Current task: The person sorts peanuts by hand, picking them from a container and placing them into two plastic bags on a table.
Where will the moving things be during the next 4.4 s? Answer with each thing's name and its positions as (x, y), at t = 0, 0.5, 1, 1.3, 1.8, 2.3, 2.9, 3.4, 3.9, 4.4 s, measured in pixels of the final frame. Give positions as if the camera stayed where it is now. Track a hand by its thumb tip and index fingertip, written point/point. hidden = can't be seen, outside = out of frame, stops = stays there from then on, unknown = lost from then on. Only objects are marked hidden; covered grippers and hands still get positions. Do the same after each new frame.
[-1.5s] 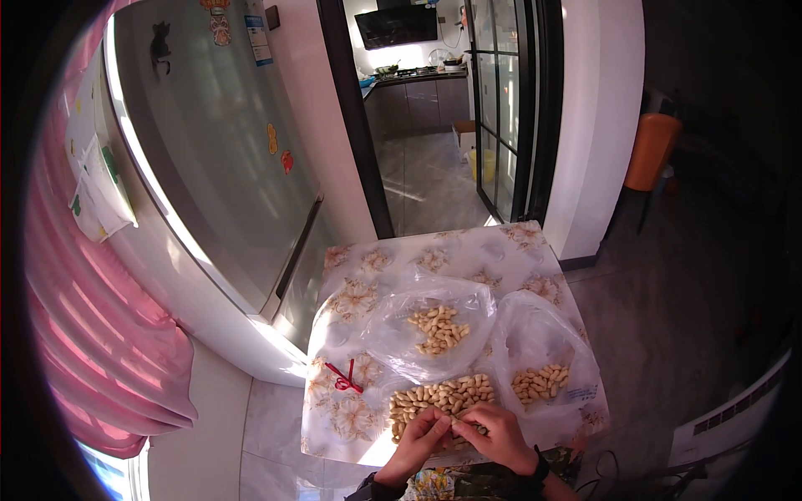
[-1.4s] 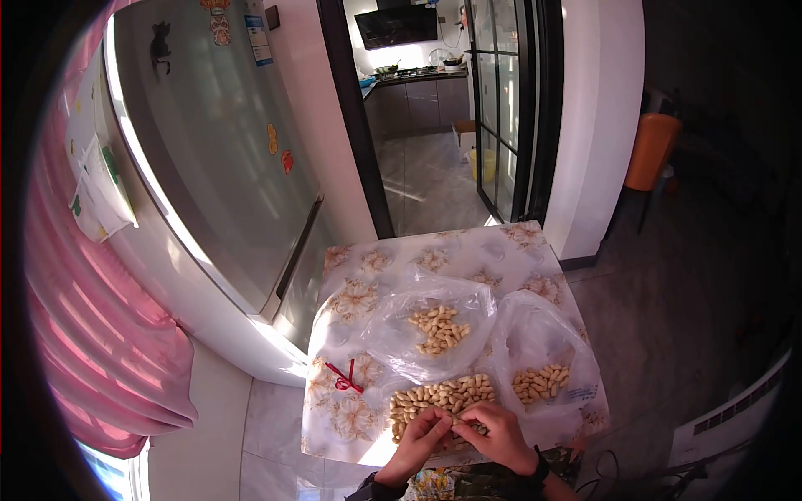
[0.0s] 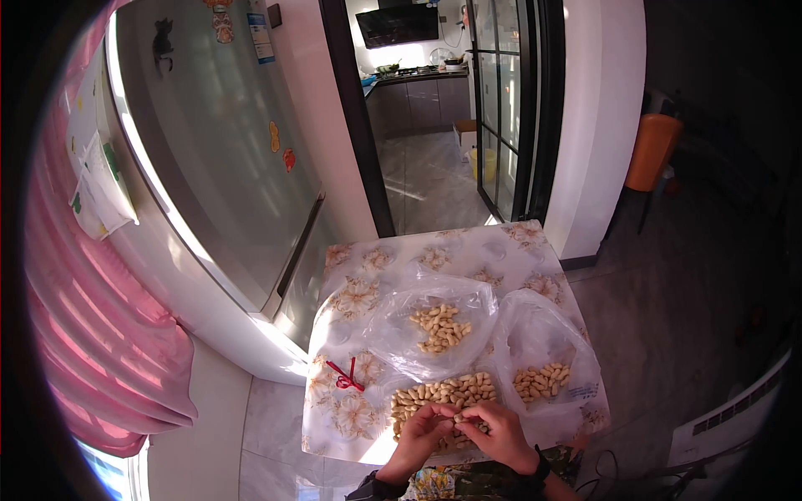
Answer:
peanut in shell: (459, 418) (457, 418) (458, 418) (459, 417) (460, 415) (462, 413) (438, 347) hidden hidden hidden
peanut in shell: hidden hidden hidden hidden hidden hidden hidden (440, 420) (520, 384) hidden
right hand: (461, 425)/(466, 416) (459, 426)/(465, 417) (461, 425)/(468, 417) (462, 424)/(468, 416) (464, 423)/(469, 413) (465, 420)/(469, 410) (439, 362)/(441, 347) (444, 426)/(444, 416) (524, 389)/(527, 382) (514, 400)/(521, 383)

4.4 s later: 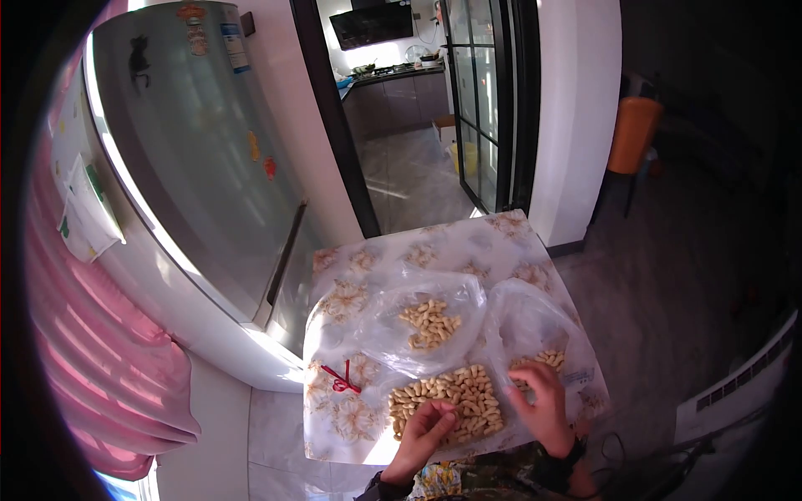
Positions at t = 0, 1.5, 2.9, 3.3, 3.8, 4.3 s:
right hand: (509, 390)/(515, 373) (450, 424)/(447, 400) (453, 421)/(457, 416) stops

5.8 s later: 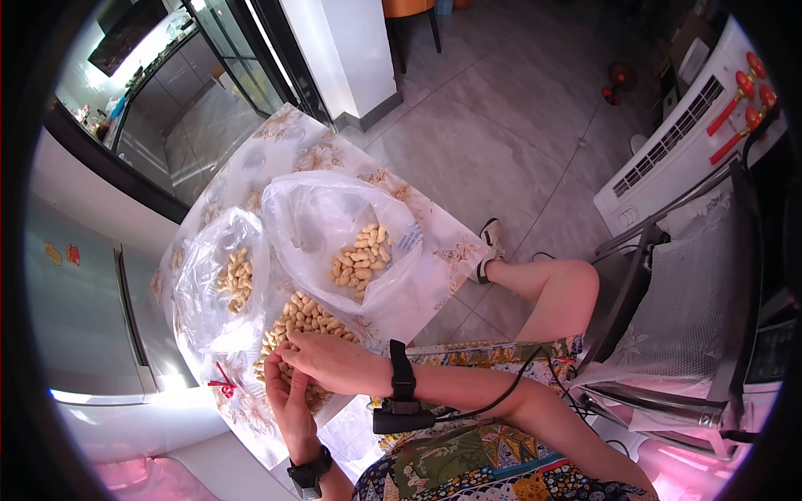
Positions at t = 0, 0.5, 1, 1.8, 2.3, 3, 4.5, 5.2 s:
left hand: (299, 366)/(287, 346) (298, 367)/(288, 346) (270, 365)/(277, 349) (262, 370)/(270, 362) (260, 374)/(269, 369) (264, 375)/(272, 368) (266, 371)/(271, 367) (262, 371)/(279, 361)
right hand: (305, 369)/(290, 355) (303, 371)/(288, 356) (292, 377)/(278, 363) (274, 387)/(253, 368) (266, 375)/(258, 368) (270, 376)/(268, 363) (267, 375)/(260, 364) (265, 374)/(262, 364)

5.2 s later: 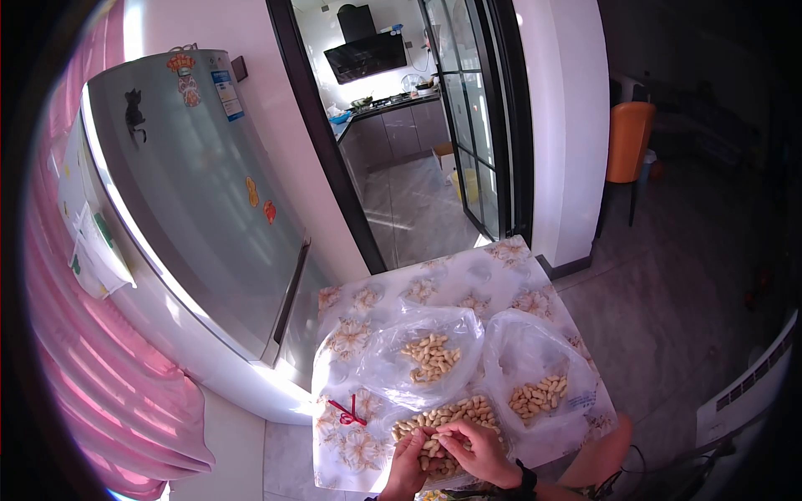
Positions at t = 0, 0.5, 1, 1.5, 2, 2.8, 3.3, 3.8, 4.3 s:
left hand: (417, 431)/(435, 432) (414, 430)/(435, 434) (412, 429)/(435, 435) (416, 432)/(437, 438) (437, 441)/(434, 437) (426, 445)/(445, 456) (435, 449)/(445, 451) (437, 445)/(442, 444) (443, 444)/(443, 443)
right hand: (439, 439)/(441, 430) (443, 436)/(442, 427) (448, 432)/(447, 422) (429, 398)/(433, 371) (436, 451)/(427, 433) (439, 454)/(438, 444) (445, 452)/(452, 447) (449, 447)/(454, 442) (451, 445)/(454, 439)

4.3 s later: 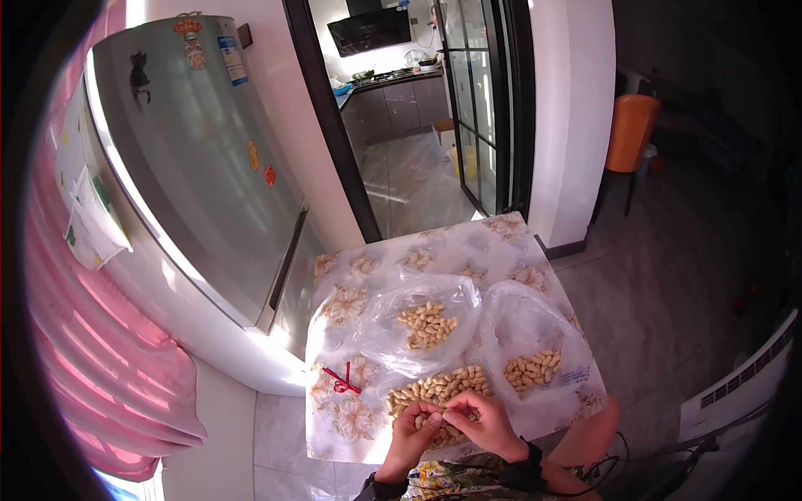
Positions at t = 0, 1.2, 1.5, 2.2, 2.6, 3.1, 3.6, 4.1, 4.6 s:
peanut in shell: (442, 411) (441, 412) (441, 412) (442, 407) (442, 404) (435, 341) hidden hidden hidden
left hand: (439, 413)/(439, 412) (437, 412)/(440, 414) (435, 410)/(440, 413) (425, 411)/(425, 404) (423, 415)/(423, 406) (428, 422)/(426, 413) (423, 415)/(423, 412) (434, 419)/(433, 414) (432, 417)/(433, 414)
right hand: (447, 414)/(450, 407) (446, 414)/(450, 408) (445, 417)/(448, 411) (446, 413)/(449, 405) (448, 409)/(448, 398) (439, 354)/(441, 330) (427, 427)/(423, 415) (437, 420)/(442, 415) (436, 419)/(441, 413)

